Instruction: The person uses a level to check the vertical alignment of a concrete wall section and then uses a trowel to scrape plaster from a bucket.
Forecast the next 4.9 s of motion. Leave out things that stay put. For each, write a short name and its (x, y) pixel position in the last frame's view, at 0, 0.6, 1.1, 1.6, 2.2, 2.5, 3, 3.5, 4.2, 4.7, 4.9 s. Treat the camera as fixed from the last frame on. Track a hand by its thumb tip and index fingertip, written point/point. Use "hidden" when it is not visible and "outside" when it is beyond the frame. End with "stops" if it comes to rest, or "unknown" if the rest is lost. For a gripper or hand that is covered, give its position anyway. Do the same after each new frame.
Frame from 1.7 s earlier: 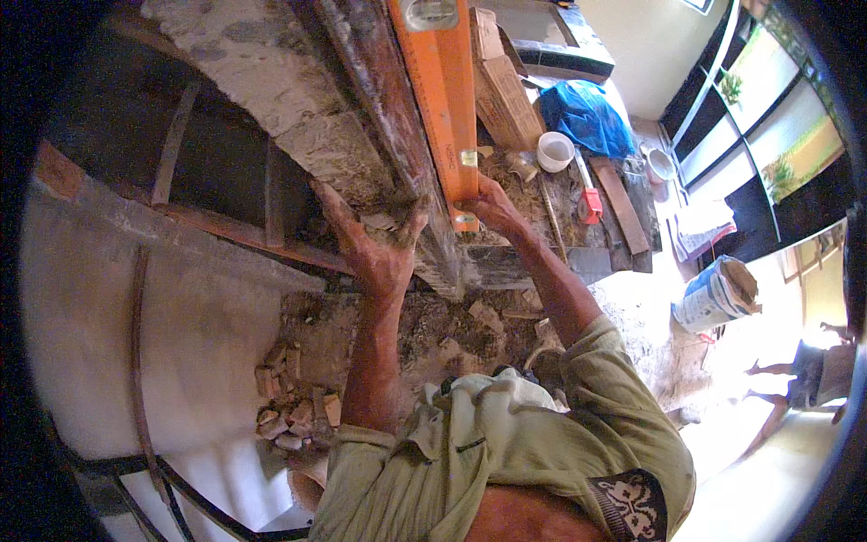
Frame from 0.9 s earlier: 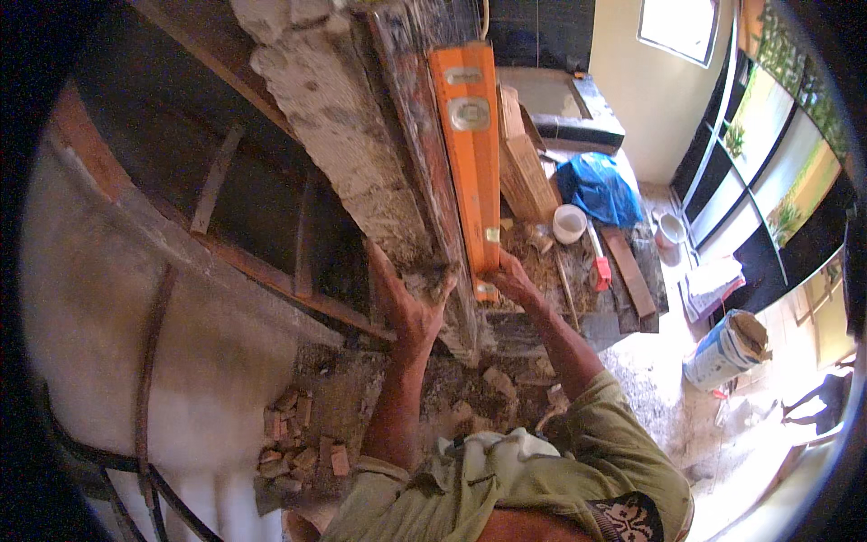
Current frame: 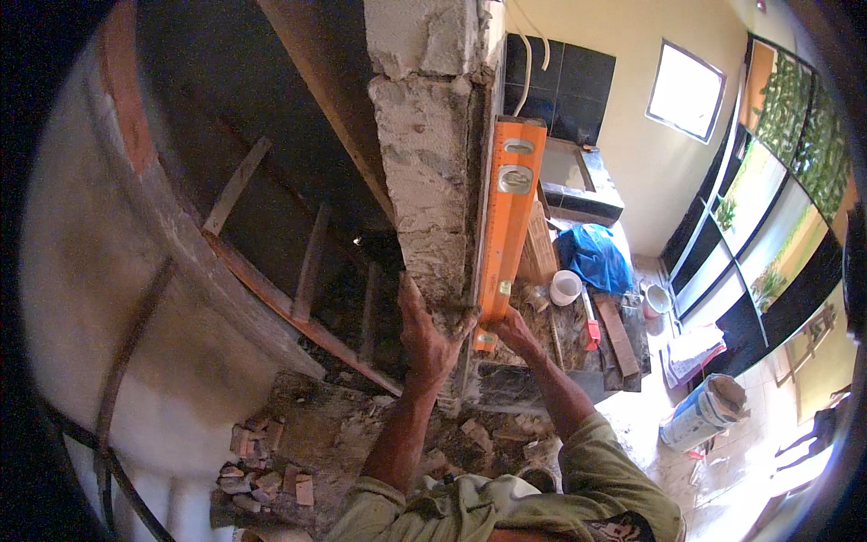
orange spirit level: (505, 230) (495, 228) (526, 236) (489, 242) (488, 242) (486, 244) (480, 242) (478, 247) (499, 244) stops
left hand: (474, 315)/(407, 276) (465, 319)/(401, 276) (466, 314)/(401, 272) (465, 314)/(401, 273) (451, 323)/(399, 275) (450, 322)/(395, 280) (451, 323)/(397, 276) (449, 318)/(392, 277) (447, 310)/(404, 274) (458, 310)/(399, 272) (451, 309)/(397, 269)

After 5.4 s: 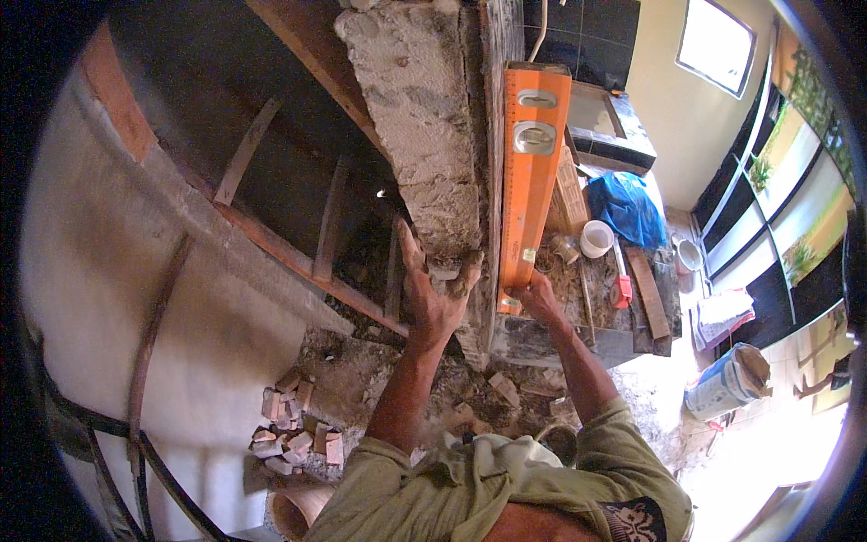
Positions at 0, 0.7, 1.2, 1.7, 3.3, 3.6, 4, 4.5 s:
orange spirit level: (526, 196) (517, 198) (502, 193) (499, 195) (522, 194) stops
left hand: (477, 260)/(404, 223) (471, 256)/(399, 216) (466, 258)/(396, 214) (471, 261)/(395, 222) (483, 217)/(379, 168) (478, 212)/(387, 154) (479, 206)/(377, 156) (476, 189)/(379, 126)

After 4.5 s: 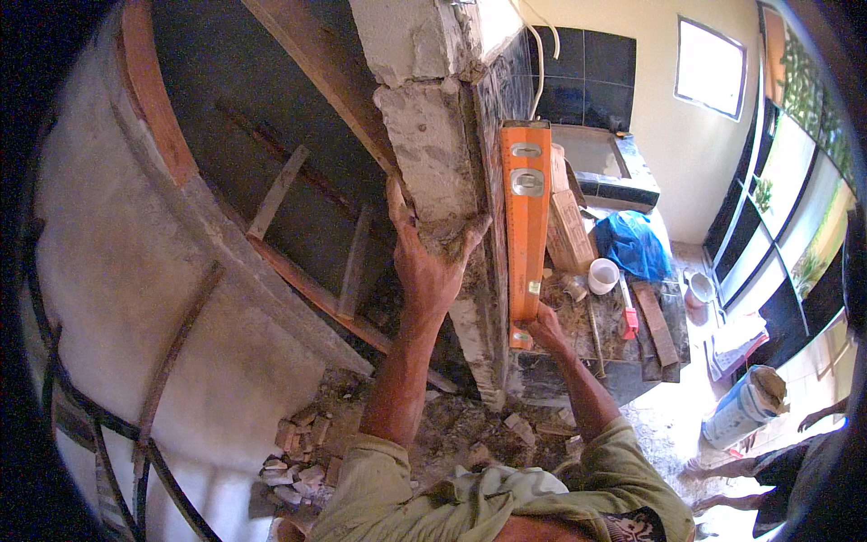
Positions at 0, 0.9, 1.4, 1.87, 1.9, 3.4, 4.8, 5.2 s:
orange spirit level: (527, 236) (556, 228) (625, 303) (642, 316) (648, 314) (643, 283) (663, 323) (663, 323)
left hand: (482, 229)/(404, 178) (423, 273)/(383, 245) (413, 411)/(421, 416) (517, 374)/(520, 370) (522, 368)/(524, 364) (541, 344)/(535, 339) (461, 440)/(458, 437) (454, 471)/(454, 472)
right hand: (518, 317)/(519, 307) (533, 325)/(532, 309) (609, 392)/(613, 378) (635, 383)/(636, 374) (638, 379)/(639, 370) (648, 325)/(649, 318) outside (586, 521)/(595, 515)

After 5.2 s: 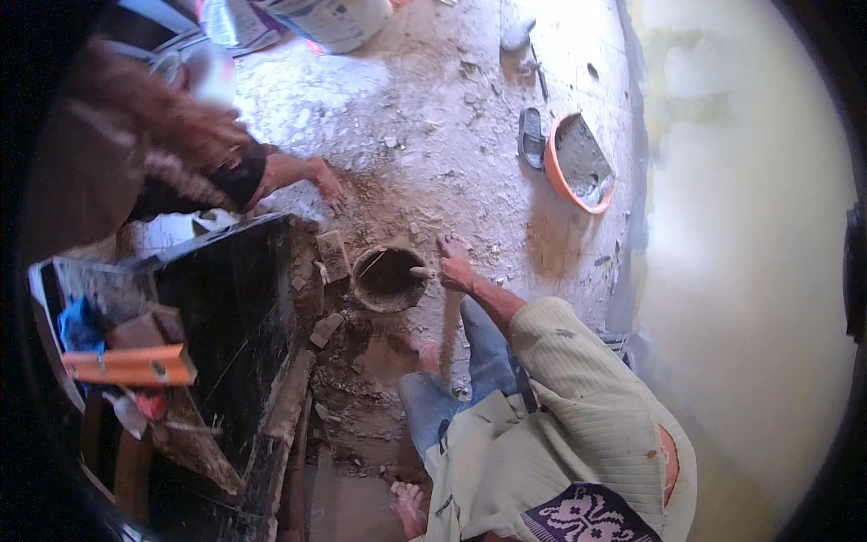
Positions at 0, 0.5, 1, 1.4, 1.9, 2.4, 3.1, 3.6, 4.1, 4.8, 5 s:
pointed metal trowel: (416, 272) (416, 272) (413, 292) (440, 256) (535, 22) (532, 18) outside outside outside (152, 31) (144, 71)
left hand: (383, 479)/(385, 468) (384, 468)/(378, 464) (385, 462)/(385, 457) (388, 381)/(380, 376) (383, 361)/(375, 360) (345, 208)/(330, 212) (239, 62)/(238, 72) (151, 217)/(157, 211) (184, 161)/(193, 163) (207, 119)/(225, 130) (223, 97)/(239, 113)
right hand: (443, 270)/(437, 254) (426, 275)/(419, 268) (420, 313)/(422, 310) (470, 279)/(469, 269) (565, 92)/(561, 94) (553, 69)/(557, 70) outside outside outside (170, 1)/(168, 2) (156, 33)/(153, 35)

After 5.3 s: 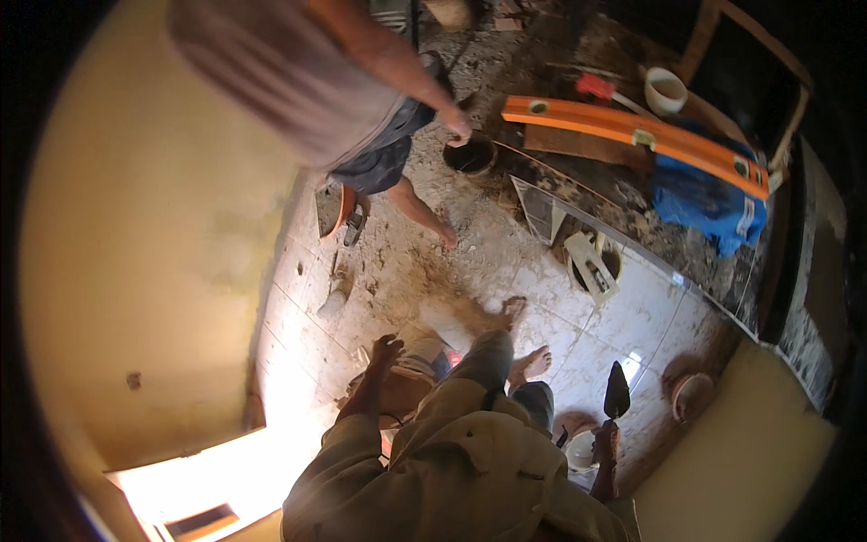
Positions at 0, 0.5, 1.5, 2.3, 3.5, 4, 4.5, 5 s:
pointed metal trowel: (616, 394) (594, 355) (511, 249) (493, 183) (401, 144) (318, 132) (303, 111) (319, 104)
orange cut plastic mortar basin: (332, 207) (332, 207) (332, 207) (332, 207) (335, 202) (303, 192) (283, 155) (284, 142)
left hand: (405, 341)/(400, 335) (380, 317)/(381, 314) (374, 199)/(371, 196) (396, 173)/(396, 172) (361, 210)/(366, 208) (320, 219)/(322, 225) (280, 193)/(285, 202) (272, 185)/(281, 192)
right hand: (596, 429)/(599, 431) (581, 394)/(589, 392) (495, 281)/(502, 280) (474, 197)/(480, 199) (391, 153)/(398, 149) (325, 123)/(325, 119) (311, 90)/(309, 93) (322, 82)/(321, 84)

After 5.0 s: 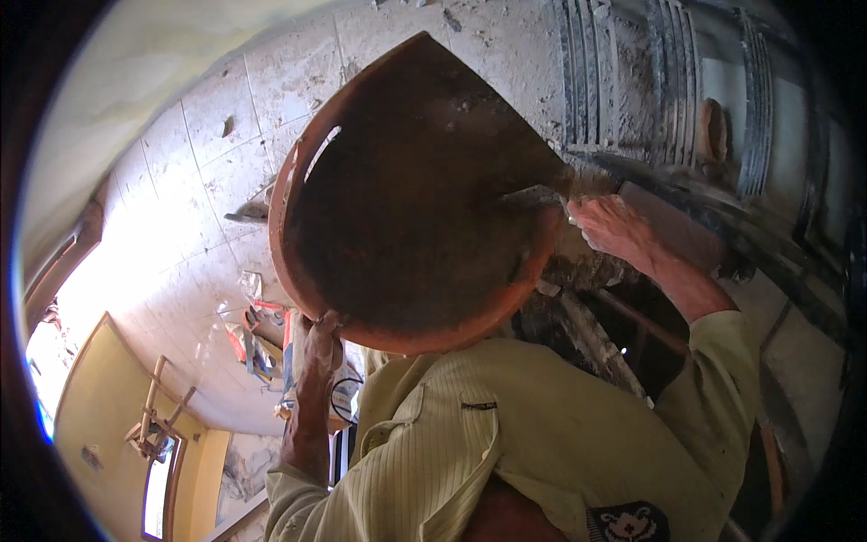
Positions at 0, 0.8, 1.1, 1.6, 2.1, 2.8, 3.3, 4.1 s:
pointed metal trowel: (536, 196) (477, 268) (440, 262) (448, 223) (555, 72) (524, 132) (597, 84) (613, 238)
orange cut plastic mortar basin: (417, 201) (402, 201) (403, 199) (410, 198) (402, 191) (417, 176) (441, 185) (452, 166)
left hand: (334, 311)/(329, 286) (325, 304)/(324, 279) (325, 296)/(326, 272) (325, 296)/(323, 271) (312, 292)/(314, 264) (306, 289)/(304, 251) (294, 287)/(300, 252) (276, 210)/(284, 186)
right hand: (589, 217)/(584, 211) (520, 285)/(520, 278) (504, 291)/(506, 281) (486, 253)/(488, 241) (573, 175)/(585, 163) (566, 226)/(574, 212) (668, 195)/(671, 173) (624, 283)/(630, 276)

